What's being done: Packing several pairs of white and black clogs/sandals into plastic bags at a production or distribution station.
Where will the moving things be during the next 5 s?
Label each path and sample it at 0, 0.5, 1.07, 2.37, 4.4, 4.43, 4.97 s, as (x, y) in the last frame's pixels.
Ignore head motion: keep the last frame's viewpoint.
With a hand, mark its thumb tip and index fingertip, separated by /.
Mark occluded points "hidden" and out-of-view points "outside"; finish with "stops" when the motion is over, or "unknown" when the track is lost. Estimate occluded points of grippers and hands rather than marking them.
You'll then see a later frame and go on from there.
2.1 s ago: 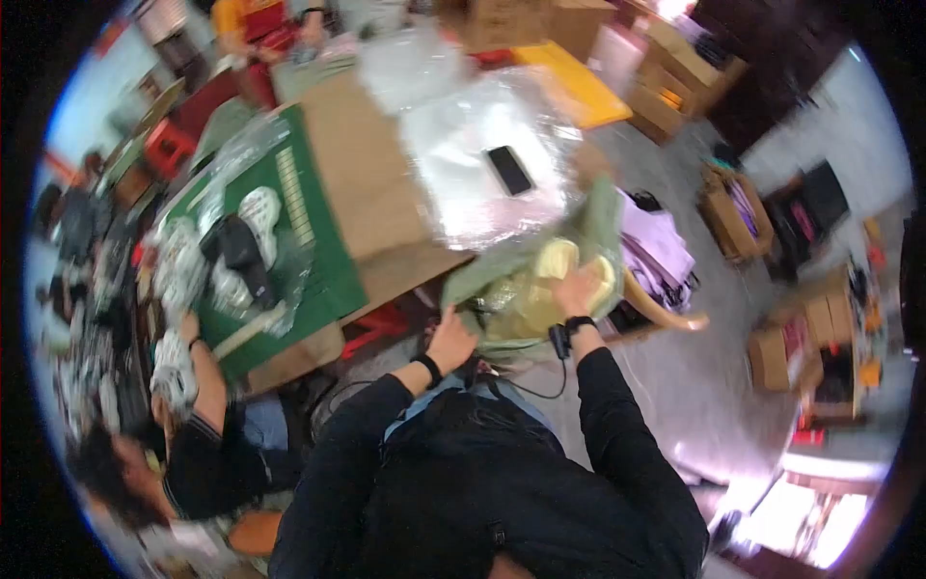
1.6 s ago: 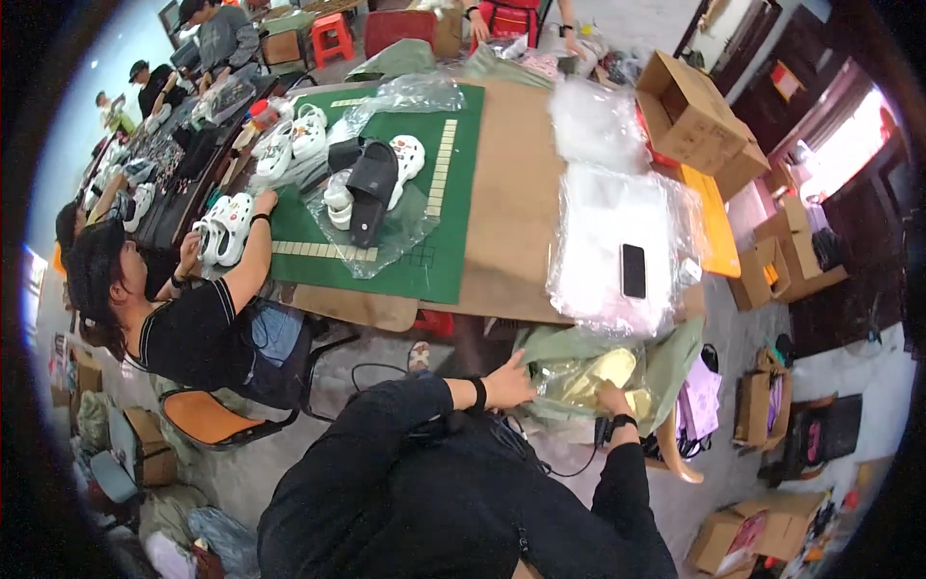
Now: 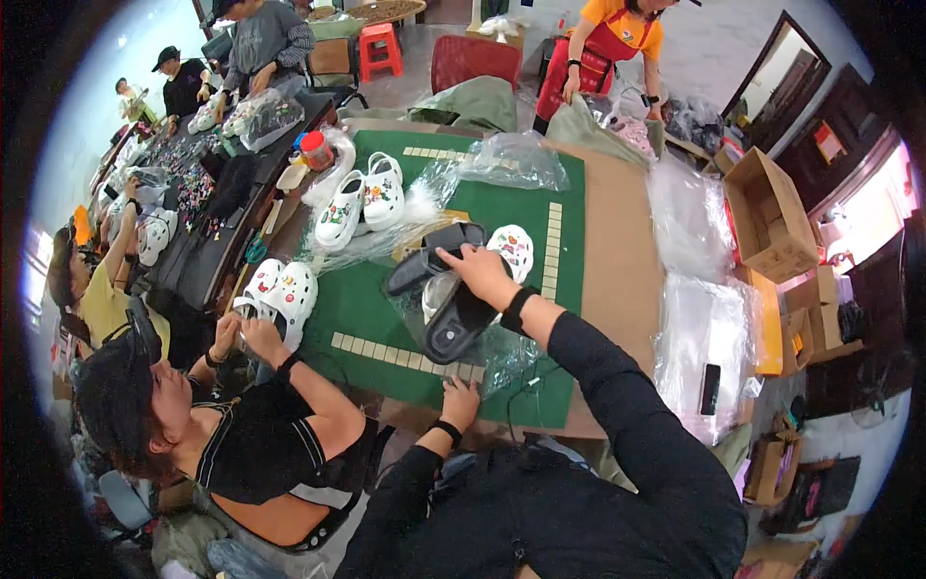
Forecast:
pair of black slide sandals: (454, 287) (454, 277) (469, 279) (613, 387) (678, 348) (678, 349) (692, 367)
pair of white clogs with charms: (492, 263) (492, 263) (492, 263) (492, 263) (601, 346) stops
frosted white plastic bag: (438, 292) (438, 292) (438, 292) (438, 292) (438, 292) (438, 292) (577, 347)
bagged black clogs with charms: hidden hidden (367, 252) (427, 214) (395, 242) stops
left hand: (469, 394)/(470, 378) (466, 399)/(468, 382) (464, 400)/(467, 381) (379, 200)/(367, 186) (547, 417)/(564, 402) (547, 416)/(566, 401) (520, 436)/(537, 419)
right hand: (469, 265)/(443, 249) (452, 260)/(421, 239) (453, 265)/(442, 249) (609, 393)/(619, 376) (662, 332)/(658, 320) (660, 328)/(655, 318) (588, 374)/(590, 363)

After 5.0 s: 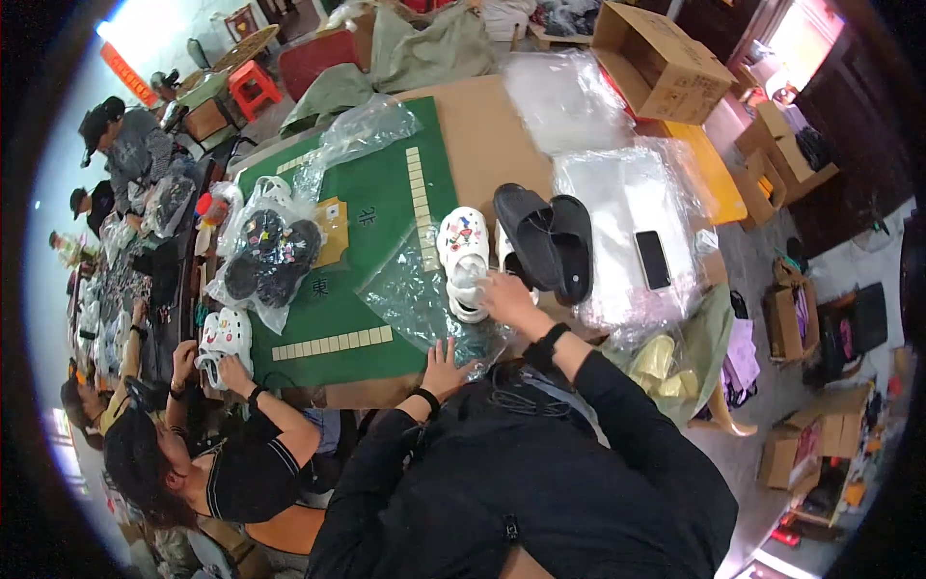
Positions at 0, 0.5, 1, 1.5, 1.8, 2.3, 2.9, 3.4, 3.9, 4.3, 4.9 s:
frosted white plastic bag: (467, 272) (474, 287) (473, 287) (474, 293) (477, 291) (470, 284) (473, 288) (481, 296) (484, 249) (457, 236) (391, 321)
left hand: (467, 378)/(477, 357) (459, 385)/(468, 364) (463, 314)/(456, 299) (467, 323)/(471, 311) (461, 325)/(469, 314) (475, 302)/(454, 300) (464, 299)/(469, 298) (450, 285)/(468, 290) (399, 259)/(402, 251) (340, 262)/(341, 251) (325, 303)/(328, 293)
right hand: (490, 294)/(488, 283) (494, 314)/(493, 302) (482, 316)/(477, 302) (489, 278)/(478, 269) (482, 267)/(471, 264) (476, 270)/(467, 267) (497, 288)/(481, 264) (505, 302)/(490, 273) (533, 228)/(516, 228) (544, 207)/(526, 213) (494, 355)/(466, 340)

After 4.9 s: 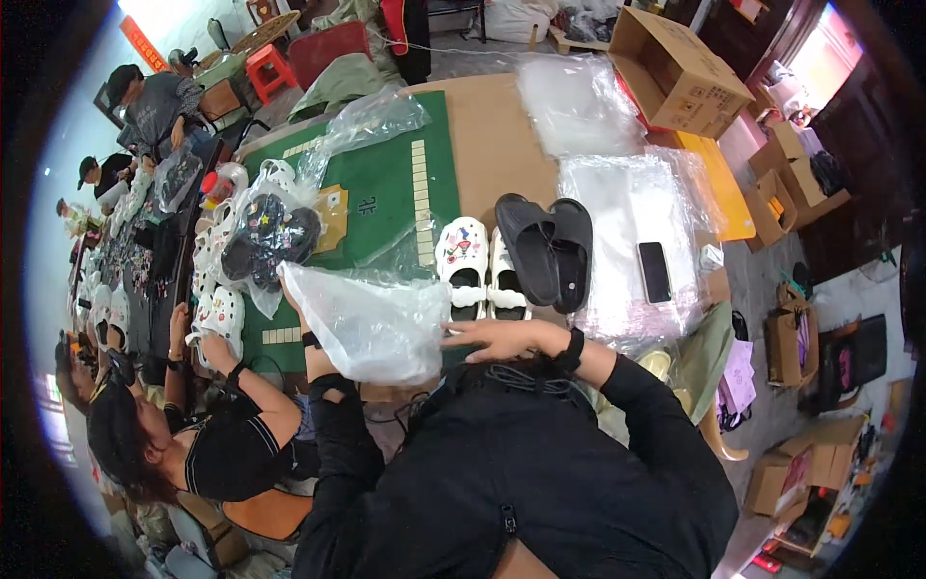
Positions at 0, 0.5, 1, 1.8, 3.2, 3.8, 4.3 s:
pair of black slide sandals: (547, 252) (547, 252) (547, 252) (547, 252) (526, 246) (537, 241) (537, 241)
frosted white plastic bag: (370, 321) (370, 344) (365, 332) (370, 311) (393, 294) (392, 293) (403, 278)
left hand: (303, 302)/(306, 292) (282, 301)/(289, 295) (284, 297)/(279, 288) (348, 281)/(315, 246) (331, 314)/(329, 289) (397, 371)/(392, 327) (399, 351)/(407, 317)
right hand: (471, 361)/(443, 344) (458, 295)/(456, 292) (440, 286)/(443, 286) (434, 302)/(430, 252) (515, 261)/(524, 242) (439, 303)/(435, 284) (449, 252)/(454, 244)

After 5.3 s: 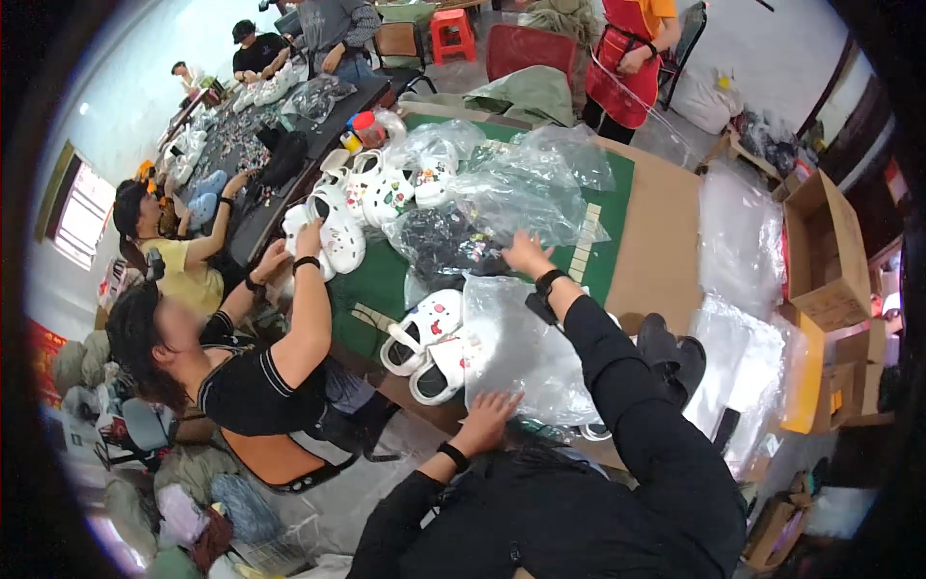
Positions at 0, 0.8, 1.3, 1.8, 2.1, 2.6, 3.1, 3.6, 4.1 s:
pair of black slide sandals: (670, 359) (670, 359) (670, 359) (670, 359) (661, 375) (666, 369) stops
pair of white clogs with charms: (619, 401) (619, 401) (619, 401) (619, 401) (619, 401) (619, 401) (610, 389) (611, 383) (618, 411)
frosted white plastic bag: (524, 352) (546, 343) (541, 323) (559, 293) (558, 299) (563, 294) (557, 287) (519, 276) (524, 296)
clear plastic bag: hidden (541, 414) (541, 414) (541, 414) (541, 414) (541, 414) (541, 414) (541, 414) (532, 397)
clear plastic bag: (514, 200) (618, 134) (629, 197) (646, 232) stops
left hand: (504, 424)/(520, 392) (510, 420)/(537, 391) (492, 362)/(503, 345) (518, 334)/(528, 320) (510, 334)/(518, 317) (516, 328)/(527, 311) (516, 322)/(523, 303) (480, 317)/(479, 298) (483, 342)/(491, 327)
right hand: (499, 253)/(517, 234) (579, 146)/(605, 127) (610, 228)/(613, 211) (664, 371)/(668, 370) (650, 387)/(662, 372) (672, 362)/(681, 354) (583, 389)/(595, 375) (606, 377)/(607, 377) (519, 425)/(536, 406)

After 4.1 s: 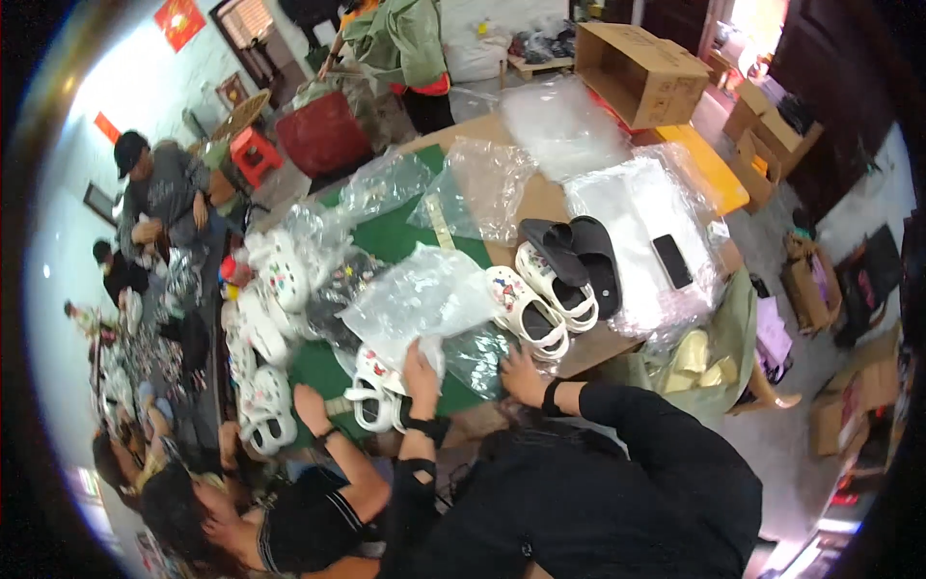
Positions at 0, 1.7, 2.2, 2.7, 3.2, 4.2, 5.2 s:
pair of black slide sandals: (576, 261) (576, 261) (576, 261) (576, 261) (576, 261) (560, 248) (555, 280)
frosted white plastic bag: (420, 300) (456, 299) stops
clear plastic bag: (479, 358) (558, 223) (491, 222) (546, 267) (550, 268) (536, 288) hidden
left hand: (420, 356)/(417, 342) (512, 295)/(514, 289) (466, 297)/(468, 304) (466, 302)/(445, 303) (536, 352)/(525, 312) (528, 347)/(510, 313) (535, 339)/(531, 317)
right hand: (507, 395)/(506, 371) (624, 252)/(599, 236) (580, 270)/(562, 261) (573, 287)/(564, 278) (578, 257)/(574, 257) (550, 256)/(550, 239) (562, 296)/(555, 287)

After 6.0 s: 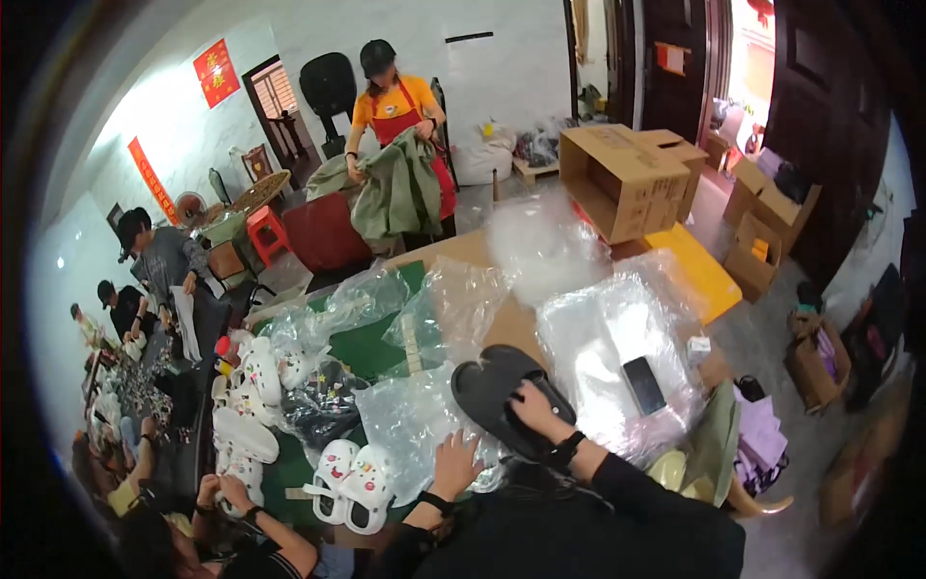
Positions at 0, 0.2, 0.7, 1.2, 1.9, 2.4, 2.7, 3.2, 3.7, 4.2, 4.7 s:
pair of black slide sandals: (511, 401) (496, 403) (481, 465) (523, 444) (528, 418) (491, 408) (483, 386) (508, 388) (477, 435) (476, 460) (621, 484)
clear plastic bag: hidden hidden hidden (438, 362) (450, 387) (478, 379) (482, 366) (517, 387) (499, 436) (492, 455) (622, 480)
left hand: (480, 460)/(477, 435) (469, 464)/(468, 444) (445, 435)/(444, 409) (433, 434)/(445, 394) (460, 445)/(479, 409) (487, 456)/(514, 419) (487, 456)/(503, 432) (489, 471)/(480, 430) (463, 478)/(465, 444) (479, 512)/(502, 501) (532, 543)/(550, 524)
right hand: (509, 401)/(513, 392) (518, 411)/(508, 399) (516, 462)/(494, 452) (526, 444)/(517, 434) (523, 432)/(529, 421) (503, 434)/(504, 413) (500, 414)/(501, 393) (510, 396)/(520, 376) (493, 483)/(486, 457) (509, 493)/(490, 461) (648, 520)/(666, 507)

